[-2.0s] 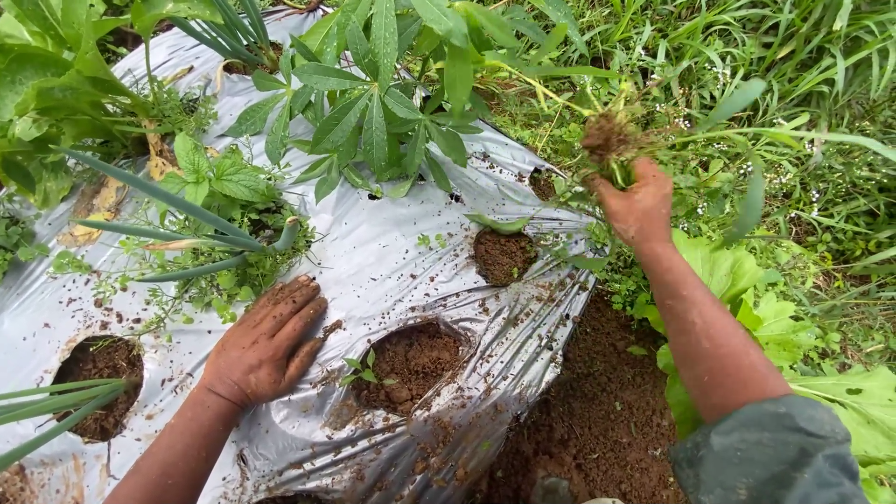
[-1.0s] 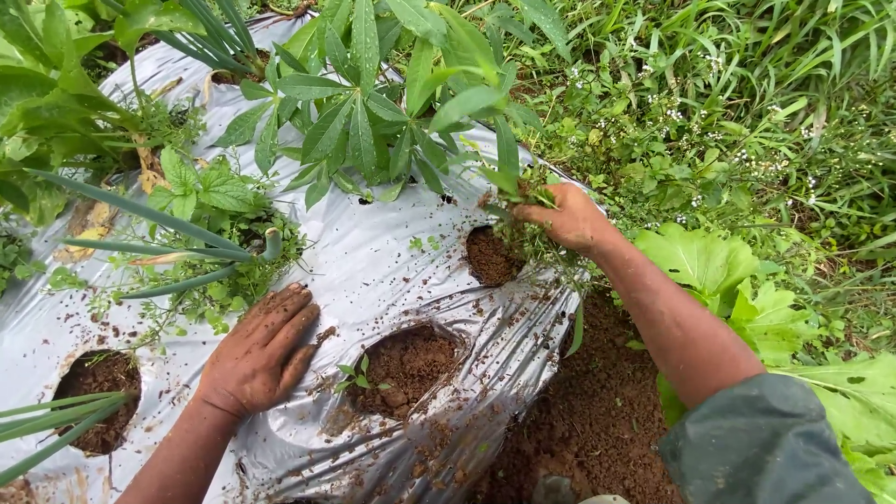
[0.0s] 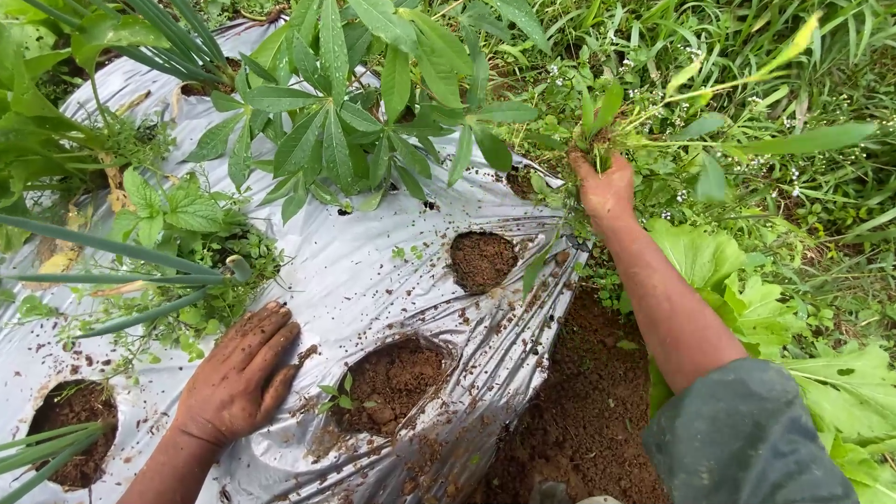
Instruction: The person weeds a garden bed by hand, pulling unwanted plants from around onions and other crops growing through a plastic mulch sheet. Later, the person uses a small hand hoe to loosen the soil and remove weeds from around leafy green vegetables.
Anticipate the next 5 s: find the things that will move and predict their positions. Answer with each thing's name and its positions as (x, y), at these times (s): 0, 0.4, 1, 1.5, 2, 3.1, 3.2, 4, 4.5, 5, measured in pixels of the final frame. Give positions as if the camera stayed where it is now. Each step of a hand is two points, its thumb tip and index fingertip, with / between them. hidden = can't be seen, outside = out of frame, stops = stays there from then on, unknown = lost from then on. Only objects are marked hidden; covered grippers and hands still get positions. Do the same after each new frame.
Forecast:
bunch of long-stemmed weeds with muddy roots: (599, 140) (554, 163) (568, 158) (550, 199) (592, 155) hidden hidden hidden hidden hidden
left hand: (294, 371)/(296, 324) (294, 373)/(296, 330) (296, 376)/(298, 330) (294, 377)/(298, 327) (293, 372)/(295, 326) (208, 440)/(200, 410) (206, 441)/(190, 416) (196, 424)/(184, 404) (195, 418)/(181, 398) (206, 419)/(185, 394)
right hand: (575, 162)/(614, 151) (528, 185)/(554, 177) (568, 193)/(578, 168) (552, 214)/(562, 214) (585, 175)/(589, 171) (423, 255)/(419, 248) (427, 263)/(421, 256) (293, 275)/(282, 260) (296, 230)/(285, 221) (279, 230)/(283, 239)

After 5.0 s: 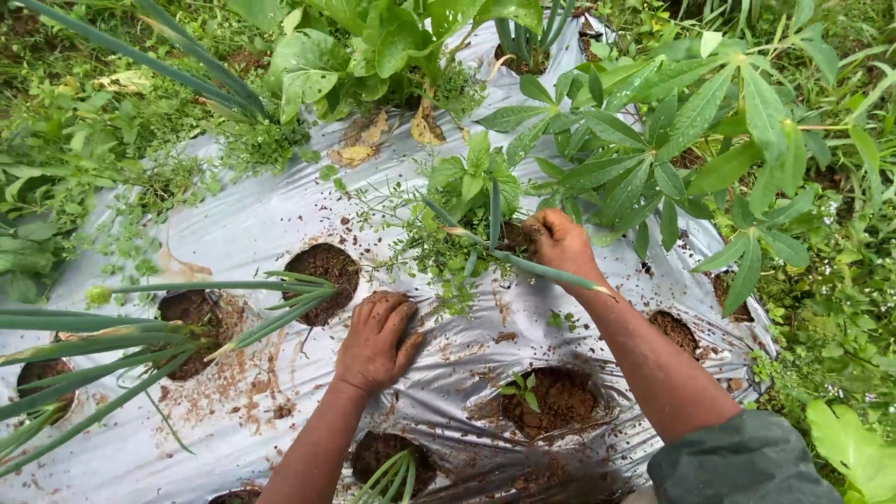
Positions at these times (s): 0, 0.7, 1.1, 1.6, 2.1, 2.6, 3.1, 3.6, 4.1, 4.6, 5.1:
broad-leaved weed bunch: (470, 176) (470, 176) (470, 176) (481, 188) (465, 201) (458, 193) (568, 141) (454, 170) (450, 178) (472, 192) (468, 193)
right hand: (533, 222)/(530, 230) (518, 245)/(518, 241) (504, 221)/(503, 218) (505, 213)/(502, 208) (502, 198)/(494, 193) (490, 191)/(492, 189) (538, 190)/(536, 192) (497, 205)/(484, 190) (486, 207)/(473, 191) (491, 211)/(485, 199) (487, 212)/(485, 205)

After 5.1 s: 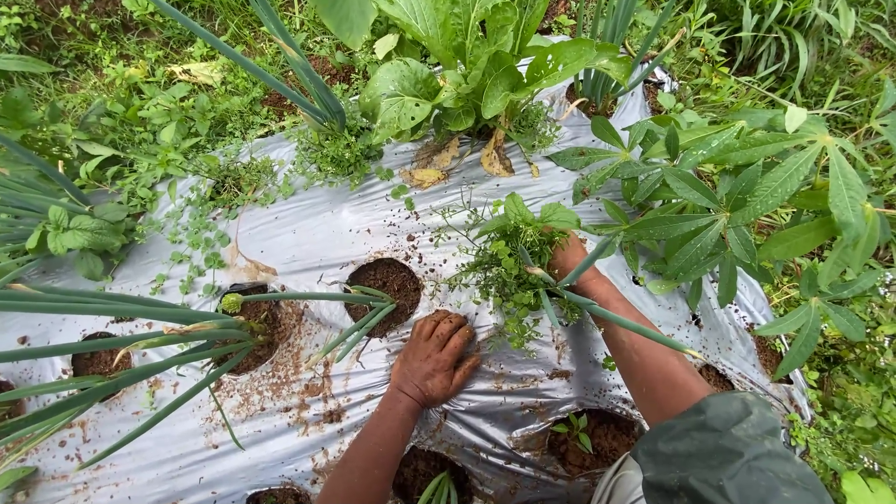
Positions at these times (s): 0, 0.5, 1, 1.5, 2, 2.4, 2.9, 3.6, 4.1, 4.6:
broad-leaved weed bunch: (528, 227) (519, 228) (495, 216) (520, 215) (503, 218) (496, 216) (512, 219) (610, 183) (595, 188) (508, 206)
right hand: (536, 244)/(535, 236) (534, 235)/(527, 232) (527, 226)/(526, 230) (557, 238)/(554, 233) (544, 242)/(550, 247) (537, 237)/(531, 233) (552, 247)/(554, 250) (597, 241)/(622, 258) (567, 230)/(586, 247) (540, 233)/(544, 215)

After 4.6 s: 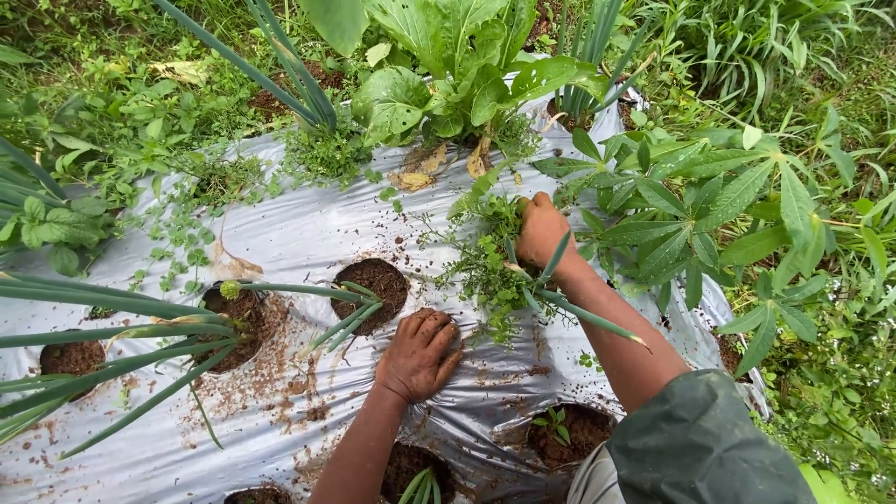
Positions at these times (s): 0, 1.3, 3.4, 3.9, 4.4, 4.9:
broad-leaved weed bunch: (491, 210) (583, 242) (582, 244) (583, 244) (658, 266) (579, 372)
fine-leaved weed clump: (486, 276) (497, 249) (504, 224) (472, 199) (481, 274) (549, 368)
left hand: (464, 354)/(457, 330) (467, 282)/(475, 270) (488, 262)/(486, 229) (489, 217)/(475, 214) (501, 292)/(482, 285) (559, 387)/(513, 368)
right hand: (521, 236)/(526, 219) (594, 278)/(580, 262) (544, 273)/(550, 259) (590, 266)/(573, 248) (623, 286)/(622, 312) (547, 430)/(550, 395)

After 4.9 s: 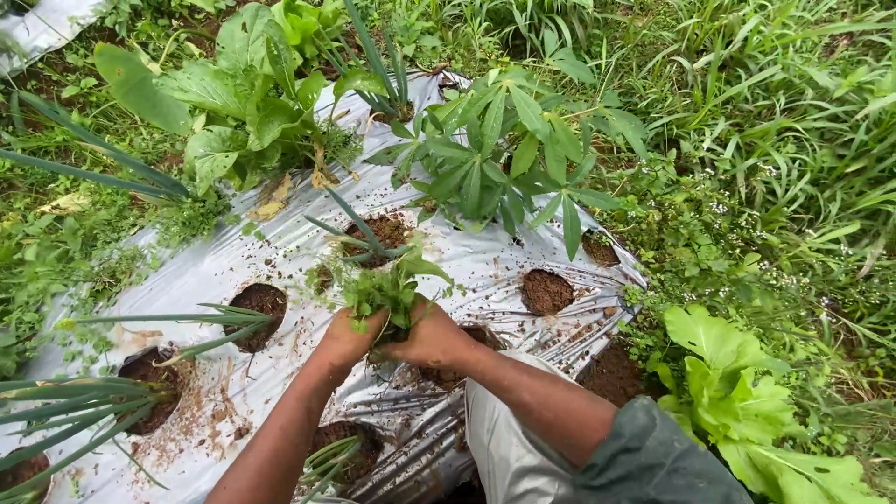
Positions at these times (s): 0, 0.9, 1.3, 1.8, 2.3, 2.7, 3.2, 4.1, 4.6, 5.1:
small brown soil clod: (321, 279) (321, 279) (321, 279) (321, 279) (321, 279) (319, 278) (557, 221) hidden hidden hidden
tiny green weed sprig: (452, 289) (452, 289) (452, 289) (484, 225) (425, 272) (313, 281) hidden hidden hidden hidden
left hand: (400, 310)/(378, 316) (380, 291)/(377, 282) (341, 353)/(328, 317) (334, 366)/(323, 312) (340, 363)/(328, 309) (344, 359)/(330, 308) (335, 365)/(321, 314) (311, 342)/(314, 291) unknown
right hand: (385, 341)/(392, 318) (727, 210)/(733, 207) (466, 300)/(460, 276) (478, 234)/(481, 224) (417, 276)/(416, 269) (313, 292)/(307, 273) (540, 290)/(537, 257) outside outside outside

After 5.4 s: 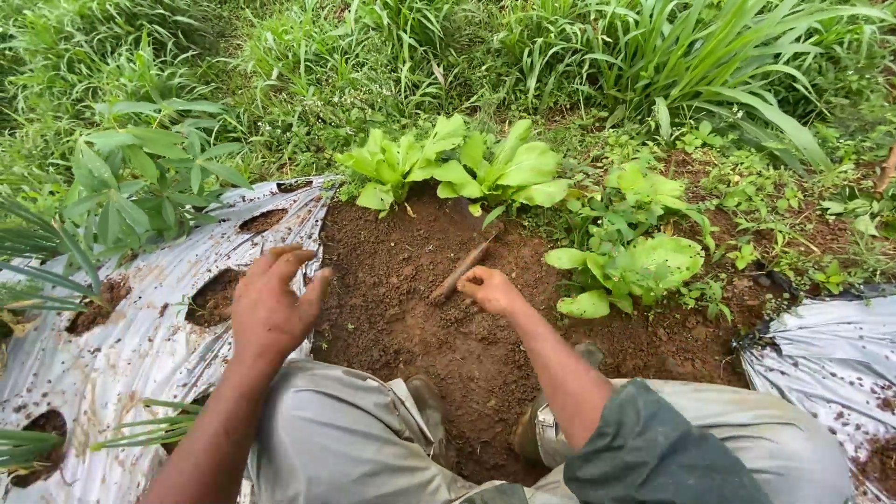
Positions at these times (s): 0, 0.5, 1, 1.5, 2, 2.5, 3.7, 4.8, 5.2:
small hand hoe with wooden handle: (466, 265) (466, 265) (466, 265) (496, 297) (526, 358) (588, 387) (584, 387) (600, 340) (619, 356)
left hand: (327, 273)/(314, 260) (430, 284)/(418, 271) (459, 236)/(457, 227) (491, 224)/(489, 223) (548, 325)/(533, 321) (582, 308)/(597, 323) (548, 278)/(543, 275) (541, 253)/(546, 253) (553, 265)/(571, 275)
right hand: (465, 290)/(465, 291) (491, 315)/(491, 312) (467, 260)/(491, 262) (506, 283)/(507, 289) (526, 349)/(531, 355) (587, 373)/(587, 383) (582, 373)/(583, 381) (582, 335)/(589, 340) (595, 346)/(607, 353)

